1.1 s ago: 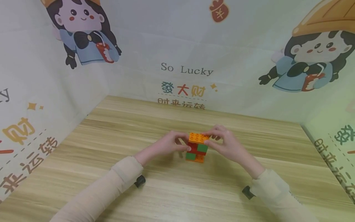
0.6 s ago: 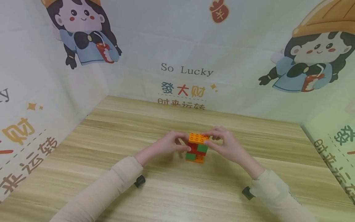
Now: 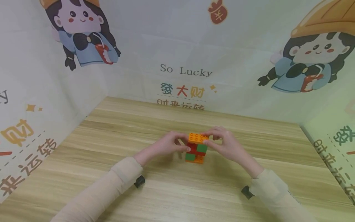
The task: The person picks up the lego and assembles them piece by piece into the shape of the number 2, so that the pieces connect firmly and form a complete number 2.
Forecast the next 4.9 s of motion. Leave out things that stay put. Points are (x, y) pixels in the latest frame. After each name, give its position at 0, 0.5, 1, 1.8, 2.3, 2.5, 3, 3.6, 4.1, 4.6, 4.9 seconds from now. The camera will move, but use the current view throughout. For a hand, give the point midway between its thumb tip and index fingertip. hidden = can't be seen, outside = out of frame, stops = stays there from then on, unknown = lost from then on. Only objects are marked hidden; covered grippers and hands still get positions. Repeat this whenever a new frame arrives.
orange, green and red lego number 2: (197, 149) (197, 148) (196, 148) (197, 147) (197, 146) (197, 145) (197, 144) (197, 142) stops
right hand: (196, 137) (196, 135) (196, 134) (196, 132) (196, 130) (196, 129) (195, 133) (195, 132) stops

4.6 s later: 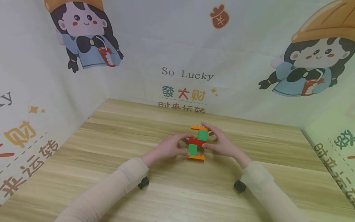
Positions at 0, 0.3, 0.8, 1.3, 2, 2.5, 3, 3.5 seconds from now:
orange, green and red lego number 2: (198, 142) (198, 142) (200, 145) (201, 146) (201, 151) stops
left hand: (187, 143) (187, 143) (189, 145) (189, 148) (189, 153) stops
right hand: (196, 132) (197, 133) (199, 136) (200, 137) (200, 142) (200, 144) stops

